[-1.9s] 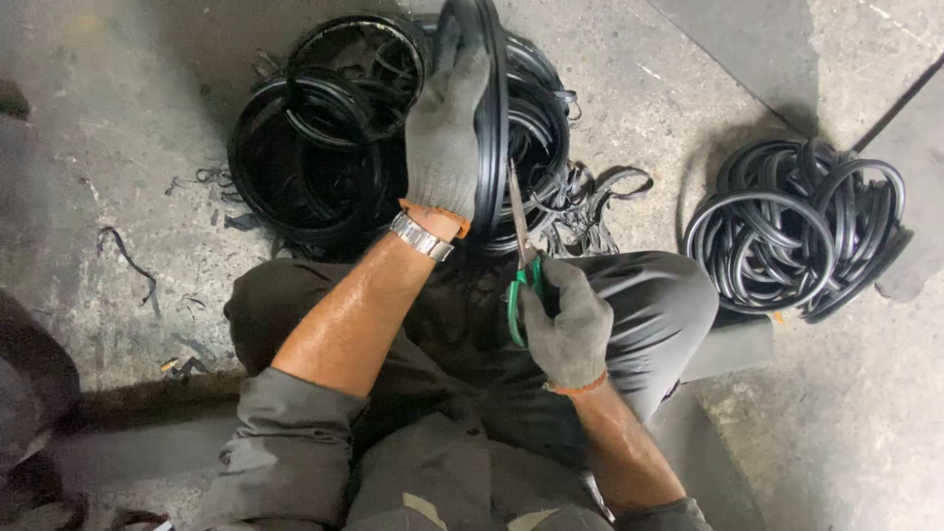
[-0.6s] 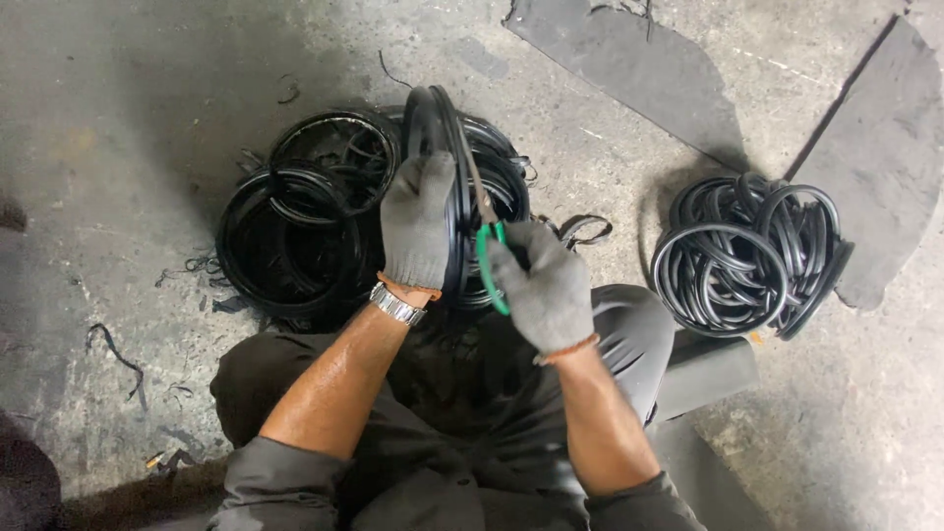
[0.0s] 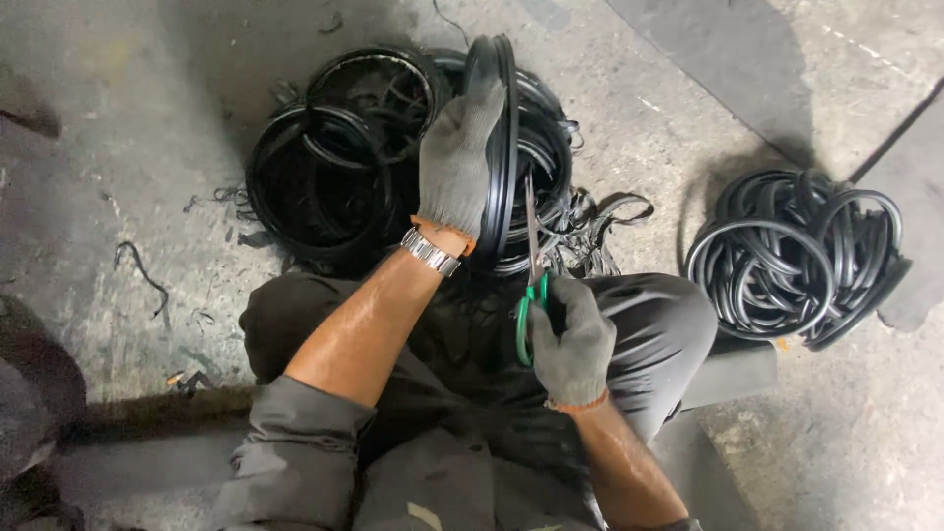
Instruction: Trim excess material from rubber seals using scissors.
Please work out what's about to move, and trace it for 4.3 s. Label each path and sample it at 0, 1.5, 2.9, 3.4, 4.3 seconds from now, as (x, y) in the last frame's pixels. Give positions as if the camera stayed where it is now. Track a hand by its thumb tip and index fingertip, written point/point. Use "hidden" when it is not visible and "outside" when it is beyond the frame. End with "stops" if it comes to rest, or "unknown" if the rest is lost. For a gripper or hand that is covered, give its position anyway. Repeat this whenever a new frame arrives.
green-handled scissors: (533, 273) (559, 210) (524, 234) (562, 188) (518, 274)
left hand: (493, 91)/(502, 122) (502, 110)/(513, 109) (484, 95)/(490, 107) (511, 147)/(517, 129) (486, 98)/(487, 127)
right hand: (538, 302)/(554, 280) (561, 233)/(570, 227) (524, 267)/(544, 251) (563, 210)/(576, 207) (514, 307)/(536, 289)

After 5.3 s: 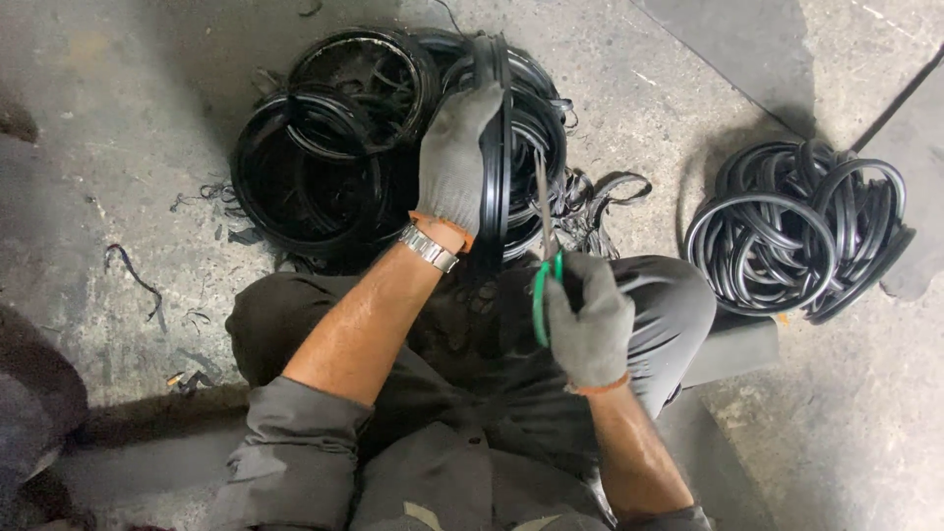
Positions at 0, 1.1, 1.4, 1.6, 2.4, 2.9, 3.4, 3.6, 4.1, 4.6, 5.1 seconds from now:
large black rubber seal ring: (496, 148) (485, 136) (482, 128) (480, 121) (488, 142) (479, 143) (494, 143) (487, 139) (468, 128) (468, 123) (461, 113)
green-handled scissors: (549, 248) (515, 243) (517, 235) (515, 227) (537, 246) (512, 268) (526, 216) (536, 233) (508, 256) (507, 244) (500, 216)
left hand: (492, 95)/(504, 97) (472, 95)/(482, 107) (475, 92)/(485, 101) (475, 91)/(484, 107) (479, 85)/(482, 118) (462, 78)/(476, 103) (484, 101)/(494, 109) (470, 93)/(485, 100) (445, 71)/(446, 56) (450, 67)/(470, 82) (443, 63)/(458, 90)
right hand: (556, 278)/(571, 265) (511, 274)/(534, 259) (513, 263)/(534, 249) (511, 259)/(533, 246) (542, 277)/(551, 261) (514, 301)/(533, 277) (529, 246)/(547, 235) (536, 261)/(552, 246) (506, 290)/(526, 268) (501, 274)/(525, 257) (500, 253)/(522, 235)

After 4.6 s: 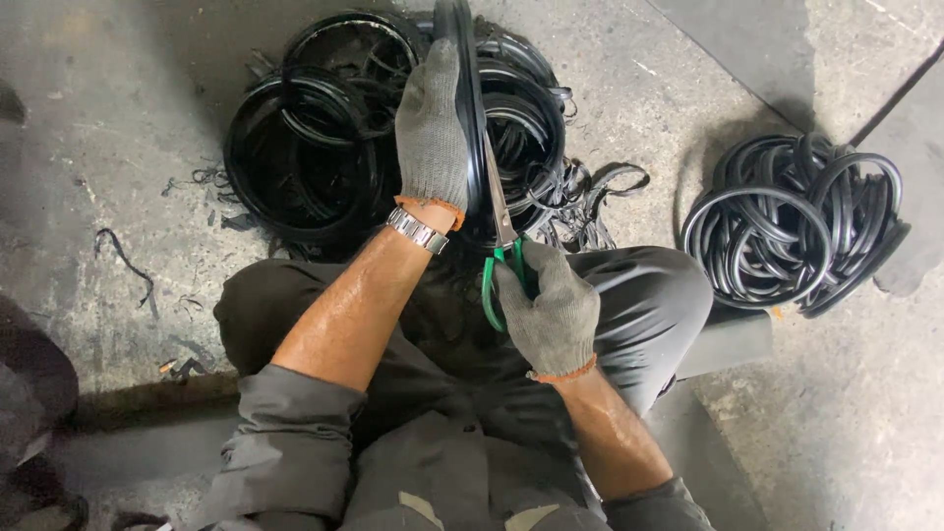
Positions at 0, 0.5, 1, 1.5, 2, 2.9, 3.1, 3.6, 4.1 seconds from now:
large black rubber seal ring: (466, 112) (458, 102) (496, 119) (492, 127) (475, 115) (497, 124) (488, 132) (469, 117) (490, 119)
green-handled scissors: (504, 236) (498, 207) (546, 142) (558, 193) (514, 244) (546, 184) (542, 215) (509, 251) (523, 221)
left hand: (447, 53)/(468, 70) (440, 49)/(456, 77) (501, 87)/(503, 94) (481, 65)/(495, 63) (457, 47)/(466, 75) (497, 83)/(506, 97) (481, 58)/(491, 83) (453, 44)/(466, 69) (483, 61)/(493, 87)
right hand: (498, 266)/(523, 249) (498, 244)/(520, 226) (552, 160)/(556, 165) (558, 220)/(569, 210) (515, 276)/(533, 255) (542, 207)/(562, 199) (544, 245)/(562, 230) (508, 285)/(529, 262) (521, 252)/(544, 234)

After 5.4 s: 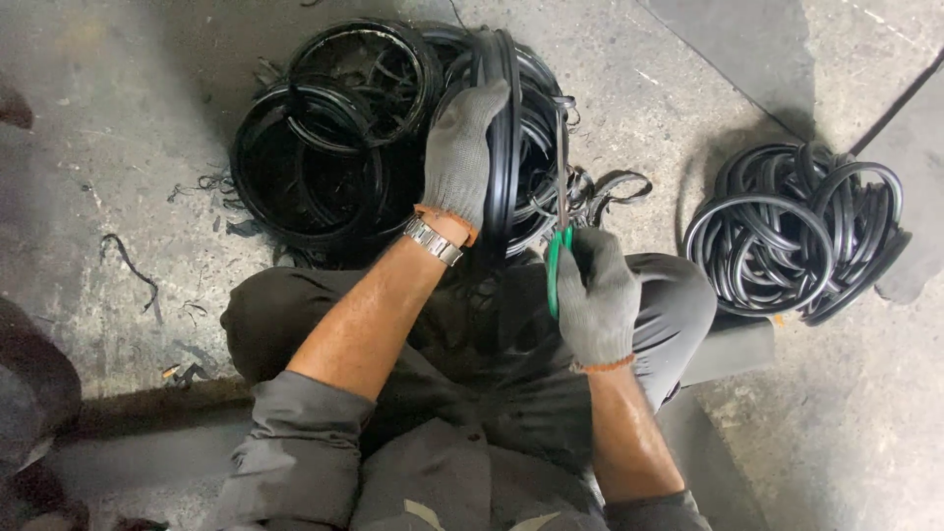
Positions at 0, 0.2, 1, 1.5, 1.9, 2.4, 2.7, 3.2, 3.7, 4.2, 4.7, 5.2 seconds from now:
large black rubber seal ring: (500, 145) (494, 137) (491, 129) (494, 130) (502, 144) (490, 121) (487, 122) (500, 121) (443, 54) (400, 11) (489, 44) outside
green-handled scissors: (562, 221) (539, 254) (519, 262) (525, 239) (557, 219) (524, 258) (520, 244) (575, 185) (548, 122) (462, 142) (463, 201) (463, 201)
left hand: (502, 94)/(508, 94) (485, 80)/(494, 120) (478, 77)/(492, 99) (484, 76)/(497, 106) (491, 81)/(497, 68) (475, 68)/(488, 96) (473, 76)/(486, 102) (502, 89)/(511, 99) (445, 92)/(411, 55) (391, 29)/outside (446, 42)/outside outside
right hand: (560, 248)/(575, 241) (541, 280)/(558, 265) (514, 292)/(537, 272) (520, 268)/(544, 252) (555, 245)/(573, 234) (525, 288)/(544, 267) (516, 274)/(538, 257) (565, 211)/(595, 197) (542, 128)/(560, 153) (484, 145)/(500, 127) (528, 76)/(512, 74) (558, 40)/(530, 44)

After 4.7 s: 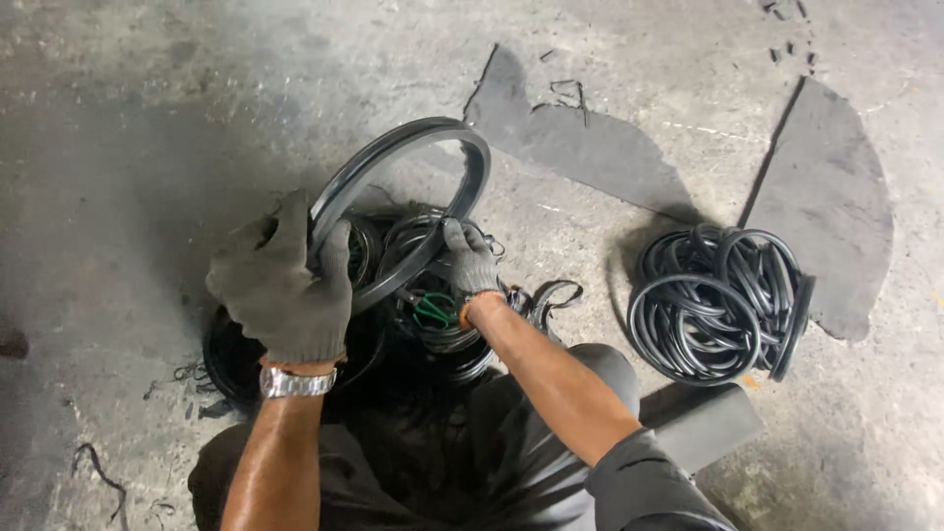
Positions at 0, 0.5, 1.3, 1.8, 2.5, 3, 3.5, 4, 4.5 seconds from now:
large black rubber seal ring: (401, 209) (402, 170) (375, 260) (389, 257) (338, 286) (373, 266) (345, 268) (347, 275) (323, 263)
green-handled scissors: (422, 304) (422, 304) (422, 304) (422, 304) (428, 314) (442, 315) (455, 316) (449, 316) (410, 230)
left hand: (349, 215)/(300, 193) (326, 200)/(327, 194) (203, 280)/(245, 309) (221, 252)/(259, 274) (315, 252)/(348, 252) (339, 250)/(363, 234) (319, 242)/(316, 229) (299, 250)/(315, 227) (270, 236)/(312, 219)
right hand: (450, 222)/(440, 224) (454, 195)/(440, 202) (574, 226)/(560, 254) (553, 194)/(553, 243) (454, 315)/(466, 308) (471, 329)/(479, 326) (462, 321)/(477, 322) (461, 323)/(466, 307) (432, 238)/(451, 222)

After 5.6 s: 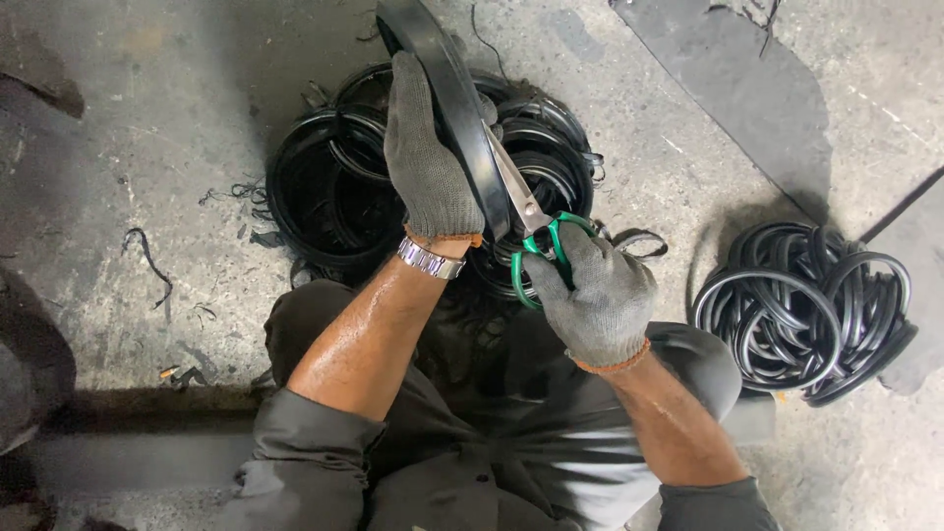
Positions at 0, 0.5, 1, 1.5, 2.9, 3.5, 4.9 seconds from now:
large black rubber seal ring: (450, 115) (459, 119) (462, 121) (471, 130) (507, 146) (467, 124) (477, 120)
green-handled scissors: (531, 218) (536, 217) (538, 221) (543, 221) (585, 207) (554, 231) (554, 226)
left hand: (407, 77)/(449, 71) (424, 88)/(455, 71) (436, 112)/(459, 92) (438, 107)/(467, 90) (495, 140)/(515, 120) (423, 70)/(471, 74) (461, 106)/(482, 82)
right hand: (526, 259)/(553, 226) (530, 253)/(555, 228) (533, 257)/(565, 226) (532, 257)/(572, 227) (580, 239)/(610, 221) (554, 270)/(569, 247) (550, 267)/(565, 246)

